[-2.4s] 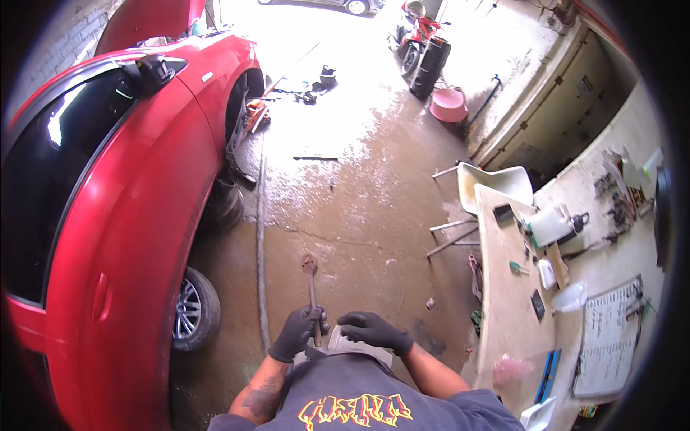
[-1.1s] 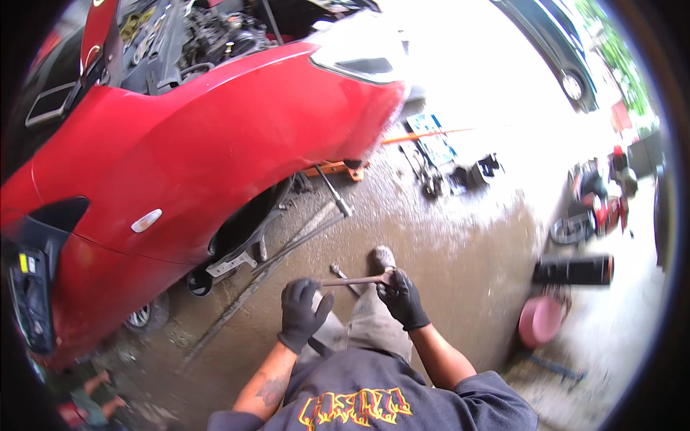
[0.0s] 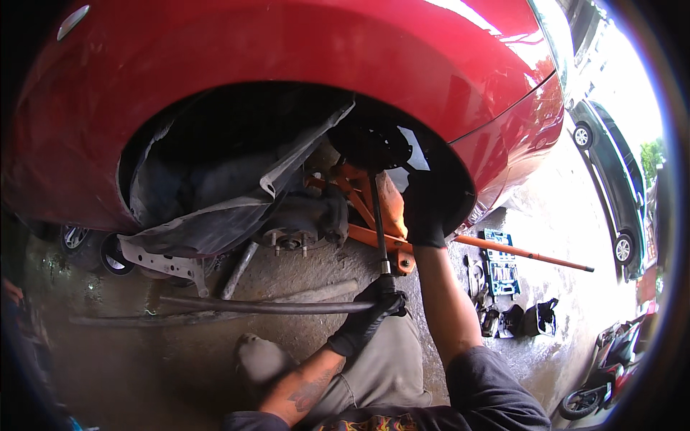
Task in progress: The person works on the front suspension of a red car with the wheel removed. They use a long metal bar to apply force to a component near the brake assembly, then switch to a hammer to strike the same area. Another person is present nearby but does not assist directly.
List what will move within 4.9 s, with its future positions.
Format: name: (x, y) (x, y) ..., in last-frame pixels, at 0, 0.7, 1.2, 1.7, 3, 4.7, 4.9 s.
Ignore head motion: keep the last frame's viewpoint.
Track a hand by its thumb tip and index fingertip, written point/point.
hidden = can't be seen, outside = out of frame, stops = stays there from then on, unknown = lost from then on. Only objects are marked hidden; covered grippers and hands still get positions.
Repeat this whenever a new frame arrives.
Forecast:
steel breaker bar with socket extension: (296, 308) (287, 301) (291, 303) (300, 305) (310, 310) (266, 324) (266, 324)
left hand: (398, 297)/(397, 290) (411, 292)/(410, 285) (418, 290)/(416, 285) (430, 292)/(424, 289) (417, 302)/(420, 280) outside outside
right hand: (422, 180)/(421, 170) (429, 164)/(426, 162) (407, 168)/(406, 164) (415, 164)/(414, 153) (385, 243)/(376, 238) (414, 332)/(408, 331) (494, 319)/(492, 329)

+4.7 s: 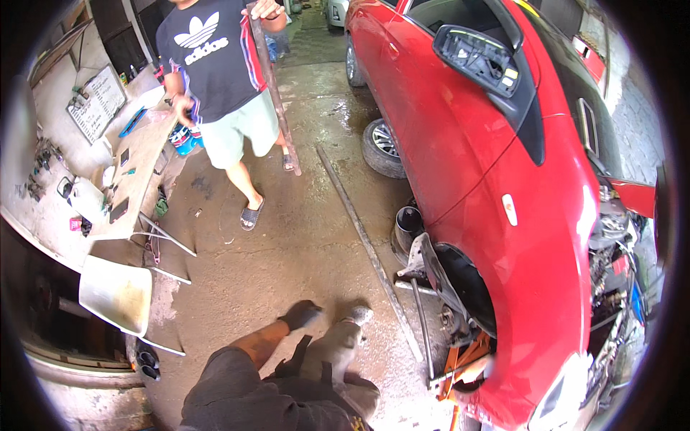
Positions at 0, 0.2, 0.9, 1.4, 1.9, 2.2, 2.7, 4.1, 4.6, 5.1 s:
rusty brown pipe: (274, 92) (274, 92) (252, 127) (231, 167) (244, 153) (342, 128) (389, 206) (409, 243) stops
left hand: (315, 317)/(319, 310) (280, 318)/(273, 308) (304, 170)/(302, 167) (297, 189)/(297, 192) (295, 178)/(289, 186) (319, 186)/(309, 189) (320, 192)/(315, 187) (371, 192)/(369, 185) (375, 192)/(374, 186) (376, 196)/(374, 190)
right hand: (419, 391)/(416, 390) (423, 427)/(417, 428) (299, 356)/(305, 355) (292, 383)/(303, 383) (323, 376)/(337, 376) (329, 300)/(344, 302) (372, 245)/(376, 252) (420, 327)/(420, 327) stops

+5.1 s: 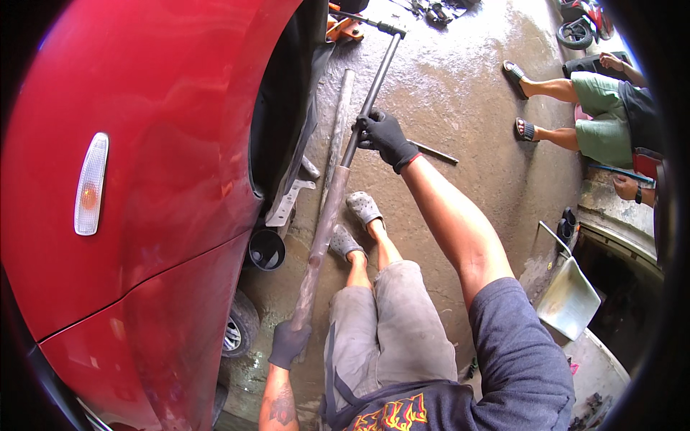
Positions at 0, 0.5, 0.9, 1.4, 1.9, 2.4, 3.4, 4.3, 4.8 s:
steel breaker bar with socket extension: (369, 102) (372, 92) (382, 58) (382, 58) (382, 58) (382, 58) (382, 58) hidden hidden
rusty brown pipe: (318, 248) (331, 205) (338, 174) (337, 159) (333, 159) (337, 156) (327, 172) (316, 185) (326, 193)
left hand: (307, 327)/(304, 334) (319, 286)/(314, 294) (324, 256)/(320, 264) (330, 242)/(325, 252) (328, 233)/(324, 243) (329, 230)/(318, 239) (305, 278)/(298, 283) (299, 276)/(291, 280) (308, 272)/(300, 274)
right hand: (358, 118)/(355, 119) (362, 112)/(357, 119) (392, 145)/(384, 148) (417, 212)/(415, 216) (409, 213)/(405, 216) (376, 219)/(373, 217) (382, 265)/(377, 261) (385, 292)/(384, 286) (397, 323)/(399, 316)

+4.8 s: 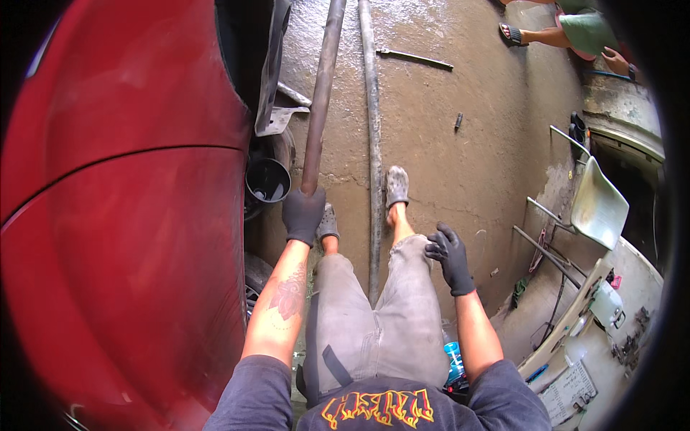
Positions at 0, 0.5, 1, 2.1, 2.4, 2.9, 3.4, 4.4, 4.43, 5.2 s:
rusty brown pipe: (321, 95) (319, 95) (298, 109) (298, 106) (296, 102) (289, 104) (288, 103) (291, 97) (292, 97) (290, 105)
left hand: (320, 189)/(311, 197) (319, 180)/(310, 191) (309, 186)/(305, 182) (319, 160)/(317, 167) (315, 159)/(314, 168) (316, 154)/(308, 152) (316, 158)/(297, 142) (316, 147)/(300, 131) (317, 148)/(300, 132) (308, 171)/(290, 158)
right hand: (438, 233)/(436, 227) (312, 292)/(319, 274) (287, 260)/(297, 256) (294, 222)/(301, 221) (293, 222)/(299, 221) (294, 215)/(310, 206) (293, 221)/(309, 212) (293, 201)/(305, 191) (294, 201)/(305, 191) (283, 243)/(299, 227)

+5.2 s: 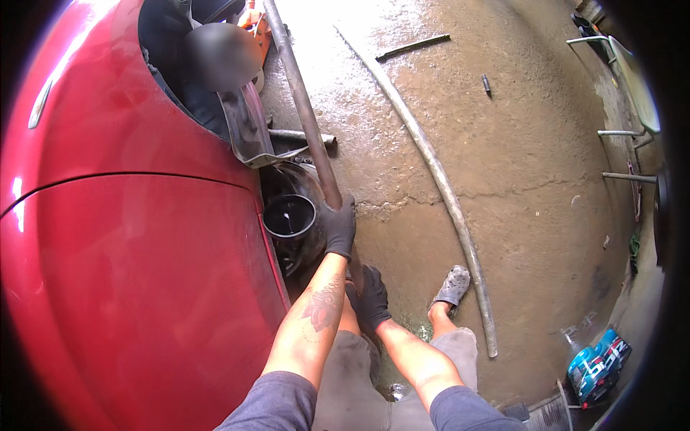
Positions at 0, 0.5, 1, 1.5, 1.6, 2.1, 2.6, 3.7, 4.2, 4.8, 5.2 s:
steel breaker bar with socket extension: hidden hidden (280, 27) (280, 27) (280, 27) (280, 27) (280, 27) (280, 27) (280, 27) (280, 18) (277, 44)
rusty brown pipe: (316, 145) (307, 146) (354, 279) (407, 309) (412, 279) (478, 167) (478, 198) (447, 127) stops
left hand: (345, 197)/(321, 190) (346, 231)/(336, 233) (379, 380)/(368, 380) (395, 410)/(386, 412) (413, 381)/(402, 388) (518, 240)/(502, 235) (379, 347)/(378, 352) (351, 299)/(348, 306) (305, 114)/(297, 125) (298, 36)/(265, 54) (303, 67)/(282, 83)
right hand: (345, 288)/(360, 266) (513, 323)/(517, 317) (522, 357)/(523, 358) (490, 350)/(491, 340) (464, 360)/(465, 346) (510, 272)/(514, 264) (500, 264)/(505, 264) (556, 252)/(555, 256) (577, 166)/(578, 171) (437, 8)/(437, 14) outside

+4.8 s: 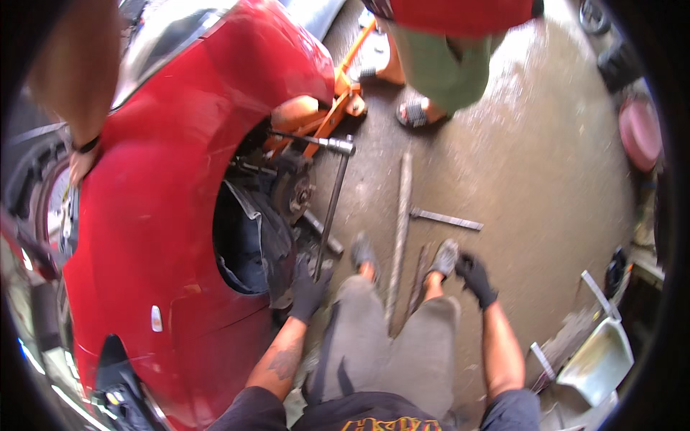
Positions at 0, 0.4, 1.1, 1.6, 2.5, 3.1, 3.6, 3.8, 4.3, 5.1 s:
steel breaker bar with socket extension: (332, 207) (324, 206) (327, 198) (333, 202) (310, 186) (303, 182) (314, 204) (317, 204) (319, 208) (332, 207)
left hand: (329, 273)/(304, 259) (326, 273)/(310, 267) (320, 267)/(315, 278) (319, 276)/(313, 288) (259, 281)/(252, 289) (244, 290)/(239, 292) (294, 300)/(291, 305) (302, 295)/(297, 302) (313, 289)/(310, 297) (332, 269)/(328, 278)
right hand: (454, 265)/(457, 257) (355, 164)/(365, 142) (328, 152)/(330, 153) (331, 153)/(335, 157) (333, 136)/(331, 136) (316, 134)/(316, 137) (318, 140)/(323, 143) (317, 142)/(323, 143) (323, 143)/(326, 146) (322, 146)/(332, 145)

